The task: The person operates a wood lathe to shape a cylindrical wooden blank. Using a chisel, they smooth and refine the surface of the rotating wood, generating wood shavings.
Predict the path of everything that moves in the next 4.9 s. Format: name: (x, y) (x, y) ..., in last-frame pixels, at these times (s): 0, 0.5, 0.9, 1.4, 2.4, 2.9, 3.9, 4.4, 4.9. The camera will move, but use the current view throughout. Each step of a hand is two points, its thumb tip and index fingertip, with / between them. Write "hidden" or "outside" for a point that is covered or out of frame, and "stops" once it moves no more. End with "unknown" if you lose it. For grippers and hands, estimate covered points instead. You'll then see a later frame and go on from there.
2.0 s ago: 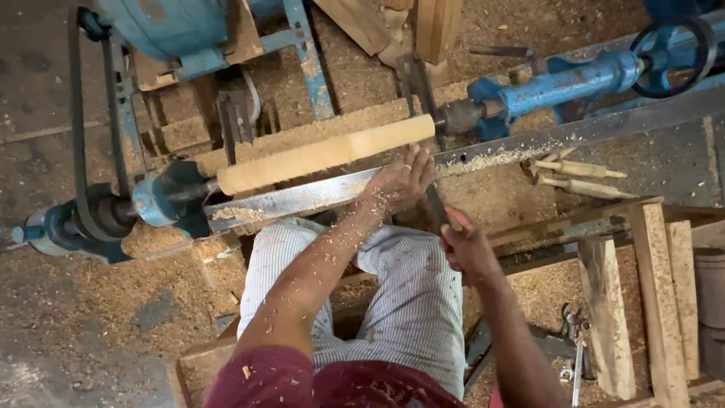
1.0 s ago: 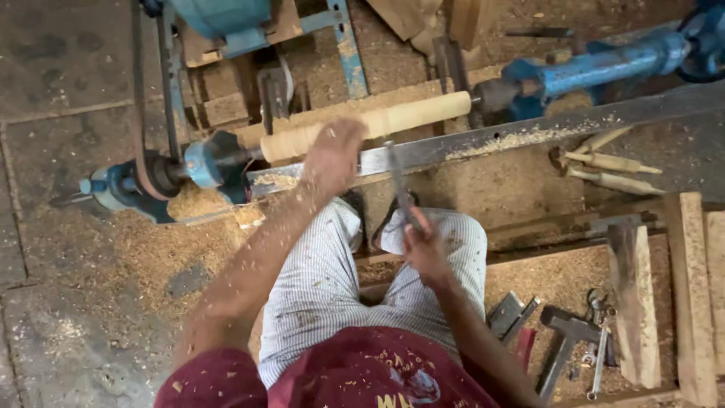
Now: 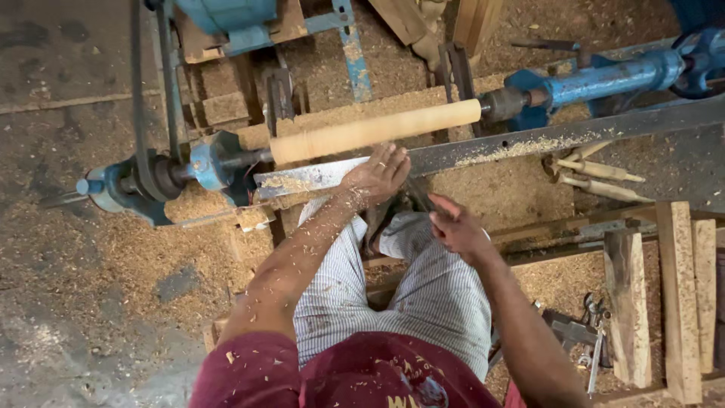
flat steel turning chisel: (420, 198) (413, 202) (414, 195) (424, 194) (420, 194) (423, 196) (431, 190) (396, 197) (399, 196)
left hand: (403, 178)/(406, 156) (399, 175)/(414, 155) (408, 175)/(421, 153) (407, 176)/(408, 152) (406, 170)/(427, 149) (412, 173)/(431, 150) (416, 166)/(432, 146) (380, 173)/(397, 152) (375, 176)/(387, 153)
right hand: (434, 218)/(429, 198) (414, 220)/(416, 202) (411, 214)/(417, 197) (435, 216)/(432, 198) (421, 216)/(422, 198) (420, 213)/(424, 196) (433, 212)/(436, 195) (396, 218)/(399, 202) (409, 218)/(407, 197)

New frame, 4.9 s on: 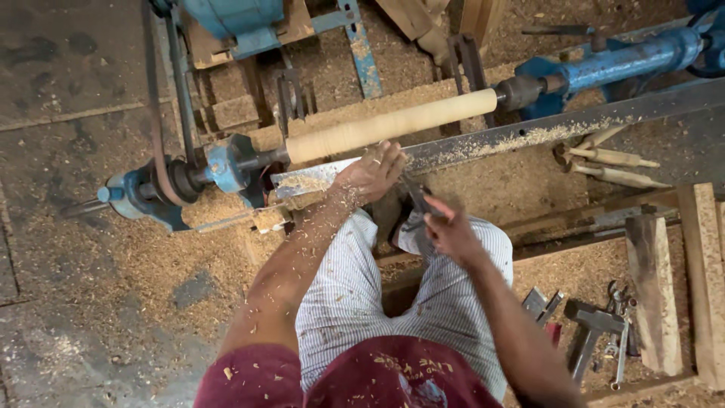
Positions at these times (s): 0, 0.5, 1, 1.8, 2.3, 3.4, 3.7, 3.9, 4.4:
flat steel turning chisel: (416, 196) (405, 198) (412, 198) (414, 193) (411, 203) (395, 207) (389, 211) (384, 209) (391, 206)
left hand: (391, 178)/(402, 154) (396, 172)/(415, 151) (394, 184)/(406, 157) (390, 172)/(391, 153) (401, 180)/(410, 158) (377, 190)/(385, 165) (375, 187)/(391, 165) (370, 186)/(389, 166) (371, 188)/(374, 163)
right hand: (428, 217)/(424, 197) (402, 221)/(407, 204) (421, 224)/(420, 207) (428, 211)/(422, 194) (413, 228)/(415, 209) (404, 234)/(405, 216) (390, 233)/(397, 214) (384, 232)/(390, 215) (406, 227)/(402, 209)

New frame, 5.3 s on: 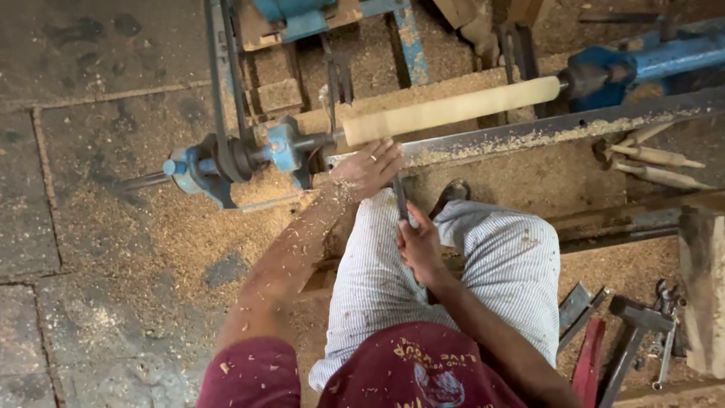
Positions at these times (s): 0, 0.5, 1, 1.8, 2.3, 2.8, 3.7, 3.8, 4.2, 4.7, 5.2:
flat steel turning chisel: (401, 201) (406, 197) (394, 201) (393, 204) (384, 205) (401, 202) (403, 197) (401, 201) (394, 208) (402, 209) (461, 192)
left hand: (385, 175)/(401, 153) (382, 176)/(388, 155) (381, 174)/(400, 154) (378, 178)/(385, 158) (375, 181)/(389, 159) (377, 183)/(384, 161) (378, 179)/(379, 156) (379, 181)/(382, 159) (384, 183)/(385, 161) (375, 187)/(387, 161) (396, 188)/(403, 169)
right hand: (401, 223)/(405, 204) (417, 221)/(417, 202) (390, 223)/(396, 204) (399, 227)/(403, 207) (382, 228)/(390, 211) (411, 229)/(413, 209) (420, 219)/(416, 199) (416, 225)/(413, 205) (400, 233)/(402, 213) (406, 238)/(412, 217) (452, 234)/(461, 206)

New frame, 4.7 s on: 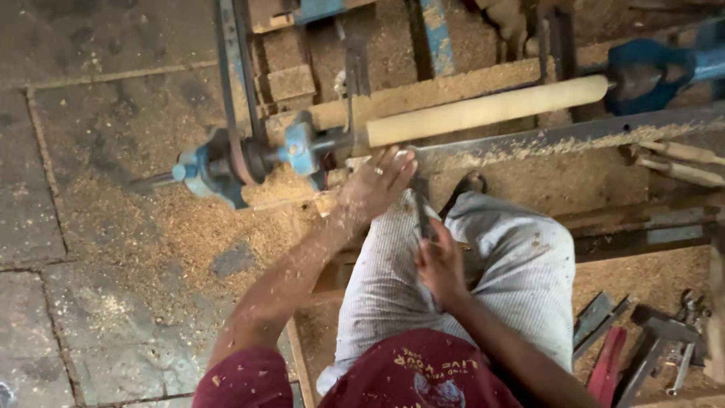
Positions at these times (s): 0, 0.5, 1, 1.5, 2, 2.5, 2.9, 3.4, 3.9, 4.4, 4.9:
flat steel turning chisel: (421, 212) (485, 199) (424, 209) (428, 209) (436, 201) (435, 206) (427, 208) (438, 206) (440, 203) (434, 206) (445, 205)
left hand: (394, 189)/(408, 163) (417, 191)/(425, 171) (409, 185)/(431, 169) (401, 187)/(425, 173) (410, 189)/(420, 167) (408, 178)/(434, 161) (415, 180)/(436, 164) (415, 178)/(429, 164) (418, 175)/(440, 160) stops
right hand: (424, 242)/(430, 220) (475, 241)/(483, 212) (423, 233)/(428, 207) (431, 238)/(433, 212) (451, 225)/(445, 203) (438, 228)/(437, 209) (422, 229)/(427, 208) (445, 231)/(445, 210) (446, 227)/(448, 209) (436, 233)/(440, 212) (456, 229)/(453, 208)

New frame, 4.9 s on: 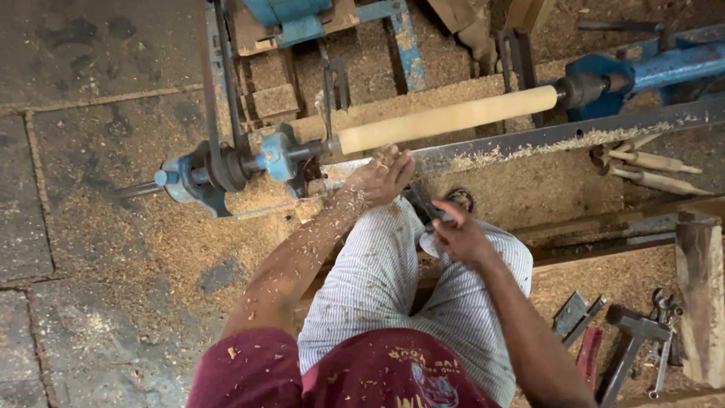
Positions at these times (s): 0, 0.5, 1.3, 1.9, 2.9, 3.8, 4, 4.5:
flat steel turning chisel: (424, 201) (425, 197) (422, 198) (430, 196) (428, 198) (444, 194) (444, 195) (431, 198)
left hand: (400, 167)/(412, 157) (407, 174)/(421, 156) (407, 169)/(421, 152) (411, 178)/(417, 157) (416, 173)/(423, 153) (423, 170)/(426, 150) (428, 171)/(434, 149) (420, 173)/(442, 153)
right hand: (434, 224)/(432, 203) (433, 220)/(434, 203) (430, 223)/(431, 203) (442, 220)/(439, 199) (433, 222)/(435, 203) (455, 216)/(450, 199) (451, 218)/(450, 201) (429, 219)/(435, 202)

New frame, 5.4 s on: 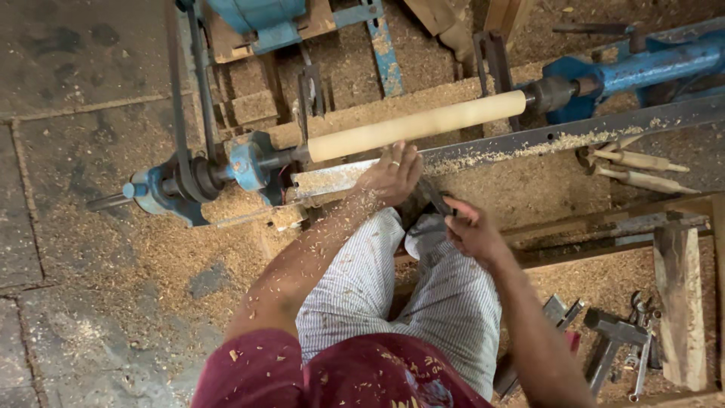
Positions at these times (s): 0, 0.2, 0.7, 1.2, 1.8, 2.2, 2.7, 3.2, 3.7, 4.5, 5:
flat steel turning chisel: (436, 198) (432, 199) (425, 201) (425, 204) (446, 198) (443, 197) (444, 199) (454, 195) (462, 190) (447, 193) (452, 196)
left hand: (415, 170)/(417, 155) (419, 170)/(426, 154) (411, 176)/(431, 154) (414, 179)/(427, 157) (422, 173)/(427, 152) (426, 174)/(441, 151) (434, 172)/(453, 151) (437, 173)/(447, 152) (441, 170)/(439, 149) (436, 169)/(451, 147) (442, 173)/(450, 149)
right hand: (448, 222)/(445, 202) (442, 223)/(442, 204) (424, 225)/(428, 206) (427, 231)/(429, 211) (457, 219)/(453, 200) (448, 225)/(450, 204) (442, 223)/(448, 205) (460, 222)/(461, 203) (479, 212)/(470, 196) (449, 219)/(452, 199) (457, 223)/(458, 205)

